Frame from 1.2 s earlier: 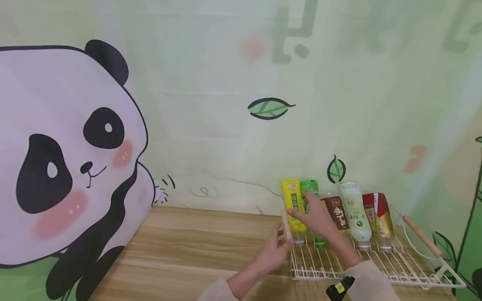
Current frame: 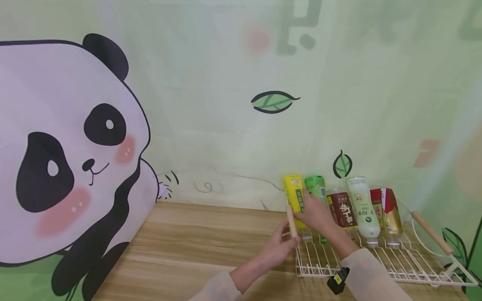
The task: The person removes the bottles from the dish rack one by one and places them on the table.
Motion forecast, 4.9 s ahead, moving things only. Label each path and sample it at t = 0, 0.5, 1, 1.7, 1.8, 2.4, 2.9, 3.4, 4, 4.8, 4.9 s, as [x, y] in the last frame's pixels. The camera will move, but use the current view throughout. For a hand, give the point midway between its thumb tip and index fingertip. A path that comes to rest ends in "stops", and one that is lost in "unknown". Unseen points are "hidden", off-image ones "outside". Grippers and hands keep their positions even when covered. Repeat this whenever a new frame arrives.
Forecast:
yellow-label bottle: [297, 203] [296, 202] [298, 204] [298, 204] [298, 204] [297, 202] [292, 198] [284, 209] [280, 223] [278, 231] [278, 230]
left hand: [289, 222] [289, 222] [289, 222] [289, 223] [289, 222] [286, 221] [277, 200] [270, 193] [267, 213] [269, 222] [268, 223]
right hand: [291, 196] [292, 199] [293, 196] [292, 201] [291, 200] [294, 196] [291, 193] [281, 204] [276, 216] [275, 223] [274, 223]

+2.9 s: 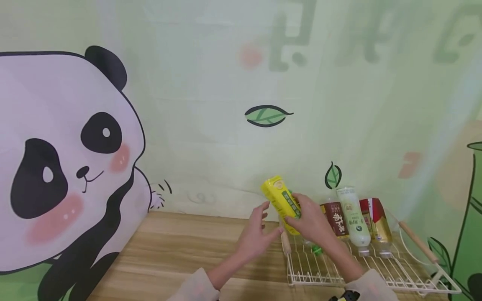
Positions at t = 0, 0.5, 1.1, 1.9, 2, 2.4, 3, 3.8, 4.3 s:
yellow-label bottle: [285, 206] [277, 216] [273, 229] [271, 237] [271, 237] [268, 236] [251, 221] [201, 199] [169, 206]
left hand: [270, 208] [263, 200] [260, 220] [262, 230] [261, 230] [258, 230] [242, 216] [200, 194] [170, 201]
right hand: [283, 201] [273, 211] [269, 224] [268, 231] [267, 231] [267, 229] [285, 216] [291, 234] [285, 235]

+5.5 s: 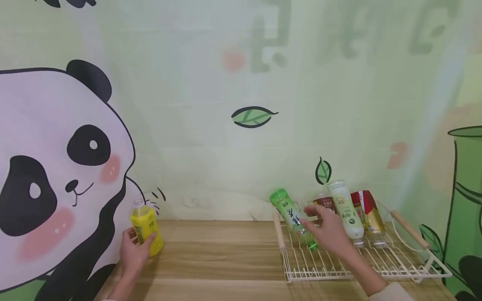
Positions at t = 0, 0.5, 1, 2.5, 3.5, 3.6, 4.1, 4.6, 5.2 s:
green tea bottle with green cap: [293, 217] [293, 217] [285, 221] [288, 215] [250, 227] [247, 228] [247, 237] [247, 237] [240, 243]
left hand: [149, 225] [147, 226] [148, 225] [171, 231] [240, 220] [243, 219] [253, 222] [249, 232] [242, 237]
right hand: [295, 210] [297, 202] [295, 207] [291, 218] [266, 220] [264, 221] [263, 228] [259, 232] [259, 233]

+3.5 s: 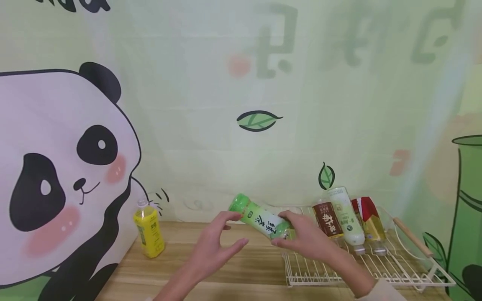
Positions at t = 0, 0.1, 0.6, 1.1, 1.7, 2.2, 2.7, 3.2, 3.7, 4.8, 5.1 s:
green tea bottle with green cap: [265, 222] [264, 224] [264, 236] [262, 241] [253, 247] [231, 234] [193, 219] [183, 225] [178, 223] stops
brown-label bottle: [328, 220] [328, 220] [328, 220] [328, 220] [328, 220] [328, 220] [328, 220] [319, 211] [316, 208] [316, 215] [315, 216]
left hand: [243, 222] [247, 221] [256, 225] [252, 235] [245, 239] [227, 229] [194, 216] [184, 220] [180, 220] [180, 221] [180, 227]
right hand: [268, 222] [267, 224] [266, 231] [262, 235] [262, 236] [281, 223] [302, 214] [306, 218] [307, 217] [315, 218] [315, 220]

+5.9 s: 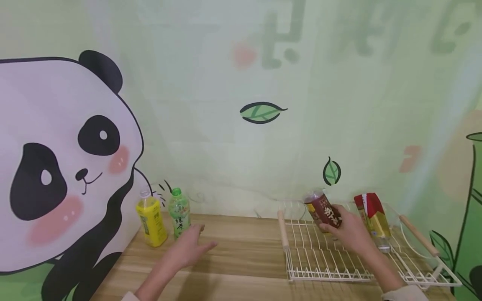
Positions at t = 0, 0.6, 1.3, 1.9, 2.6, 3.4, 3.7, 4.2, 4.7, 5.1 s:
brown-label bottle: [325, 212] [301, 214] [281, 236] [276, 237] [266, 228] [237, 213] [229, 204] [213, 205] [209, 213] [207, 218]
left hand: [210, 227] [256, 210] [272, 227] [269, 229] [260, 222] [234, 210] [224, 203] [210, 204] [208, 213] [207, 216]
right hand: [316, 210] [295, 211] [277, 229] [272, 229] [271, 223] [295, 218] [302, 221] [303, 227] [299, 232] [300, 231]

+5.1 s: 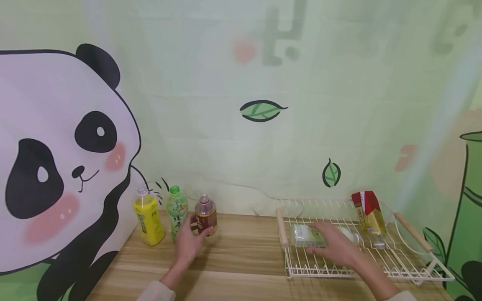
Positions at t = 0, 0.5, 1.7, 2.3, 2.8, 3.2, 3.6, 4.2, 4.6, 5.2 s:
brown-label bottle: [206, 217] [216, 214] [222, 217] [211, 216] [209, 218] stops
pale green and white bottle: [315, 237] [315, 237] [316, 236] [319, 236] [320, 236] [323, 236] [322, 231] [315, 220] [300, 220] [285, 226]
left hand: [206, 215] [204, 219] [222, 211] [211, 210] [209, 214] [207, 222] [211, 229] [242, 219] [261, 214] [269, 220]
right hand: [299, 229] [301, 229] [302, 229] [308, 230] [313, 229] [318, 229] [317, 226] [312, 216] [300, 215] [283, 221]

